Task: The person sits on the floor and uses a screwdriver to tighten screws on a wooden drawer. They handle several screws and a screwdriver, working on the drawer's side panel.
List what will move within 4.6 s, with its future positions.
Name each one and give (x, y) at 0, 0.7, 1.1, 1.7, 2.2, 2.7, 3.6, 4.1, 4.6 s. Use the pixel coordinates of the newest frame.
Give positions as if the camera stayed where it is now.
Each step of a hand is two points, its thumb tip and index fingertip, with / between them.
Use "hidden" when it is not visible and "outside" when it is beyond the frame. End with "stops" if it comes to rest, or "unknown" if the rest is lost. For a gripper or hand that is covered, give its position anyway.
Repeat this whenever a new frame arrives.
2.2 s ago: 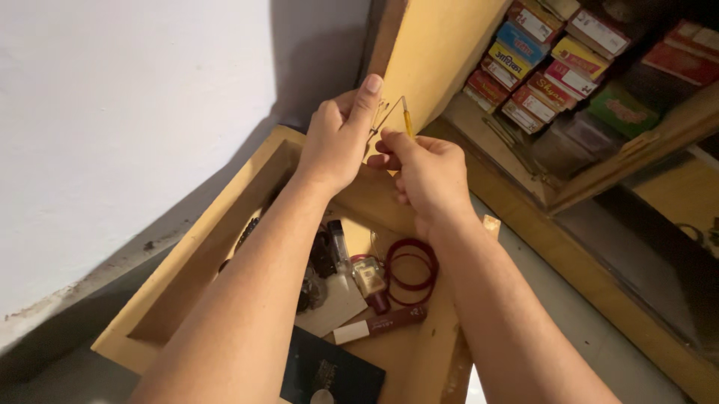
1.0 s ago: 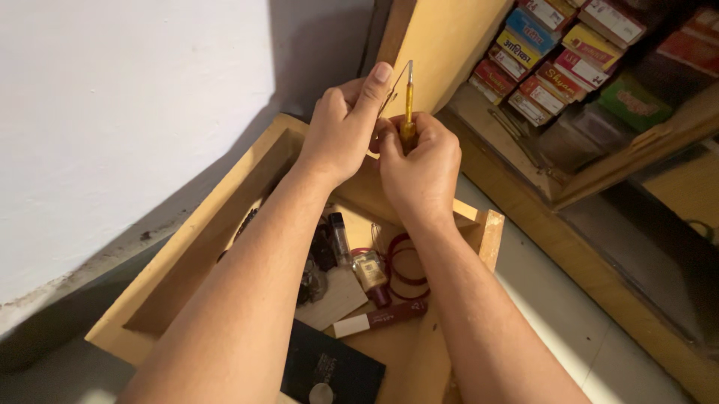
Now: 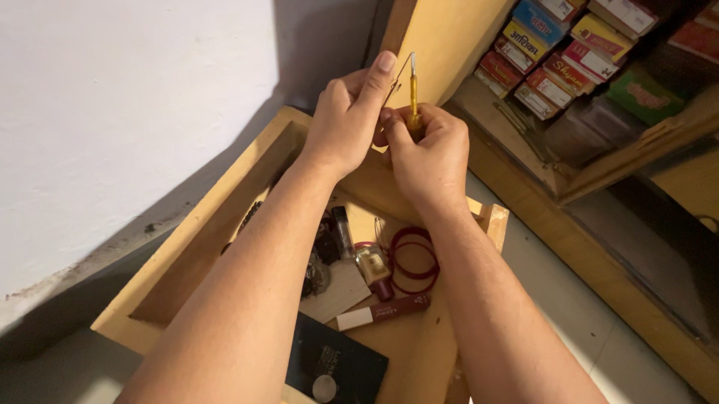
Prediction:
yellow screwdriver: (413, 101) (440, 98) (445, 85) (398, 117) (390, 116) (385, 116) (387, 117) stops
wooden cabinet door: (444, 38) (436, 43) (430, 39) (421, 41) (425, 41) (424, 44) stops
thin metal latch: (397, 80) (388, 85) (392, 74) (359, 68) stops
left hand: (386, 53)/(390, 108) (379, 58)/(383, 107) (388, 56)/(383, 76) (356, 37)/(348, 64) (358, 38)/(350, 64) (359, 41)/(351, 68) (364, 43)/(355, 76) (367, 48)/(355, 78) (362, 44)/(353, 72)
right hand: (387, 112)/(383, 124) (415, 103)/(408, 111) (442, 100)/(435, 93) (414, 127)/(404, 140) (402, 121)/(401, 129) (394, 122)/(396, 125) (387, 120)/(389, 129) (382, 126)/(393, 123) (389, 133)/(390, 111)

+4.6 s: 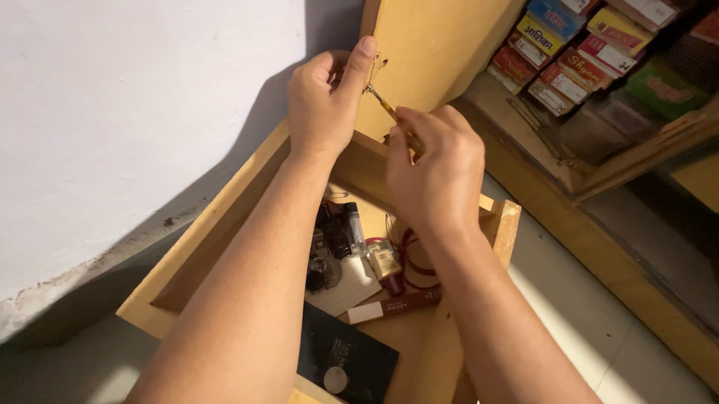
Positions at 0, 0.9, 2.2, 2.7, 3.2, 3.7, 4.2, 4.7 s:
yellow screwdriver: (399, 120) (398, 123) (427, 118) (414, 97) (412, 98) (420, 104) (445, 109) (529, 102)
wooden cabinet door: (433, 47) (433, 47) (434, 43) (442, 21) (439, 20) (440, 26) (441, 31) (449, 22)
thin metal latch: (373, 71) (374, 73) (376, 81) (390, 89) (393, 81) (378, 87) (378, 83) hidden
left hand: (372, 43)/(363, 72) (375, 47)/(366, 76) (377, 50)/(367, 81) (384, 58)/(368, 88) (380, 54)/(371, 86) (383, 54)/(369, 87) (379, 55)/(368, 84) (380, 63)/(362, 89)
right hand: (399, 132)/(400, 110) (397, 138)/(407, 125) (415, 124)/(436, 124) (396, 98)/(388, 117) (384, 95)/(374, 115) (376, 109)/(383, 115) (406, 100)/(406, 112) (506, 110)/(488, 128)

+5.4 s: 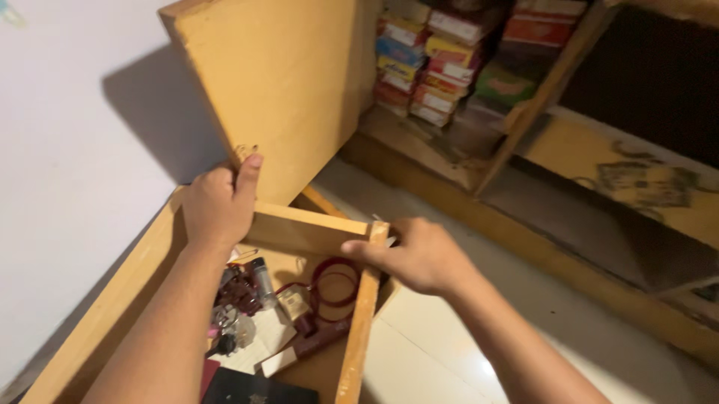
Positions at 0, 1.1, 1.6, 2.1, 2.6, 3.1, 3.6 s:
yellow screwdriver: (383, 224) (585, 370) (676, 399) (650, 396) (439, 274) (391, 253) (393, 263)
wooden cabinet door: (286, 90) (364, 95) stops
wooden drawer with cosmetics and red bangles: (242, 320) (382, 369) (473, 373) (479, 364) (502, 376) stops
left hand: (260, 157)/(238, 197) (330, 205)/(295, 209) (257, 253)/(255, 283) (320, 320)/(318, 319) (331, 343)/(326, 350) (300, 280)/(306, 287) (303, 262)/(285, 255)
right hand: (357, 241)/(386, 245) (560, 367)/(554, 385) (646, 391)/outside (634, 392)/outside (434, 294)/(428, 285) (379, 252)/(366, 251) (381, 265)/(369, 264)

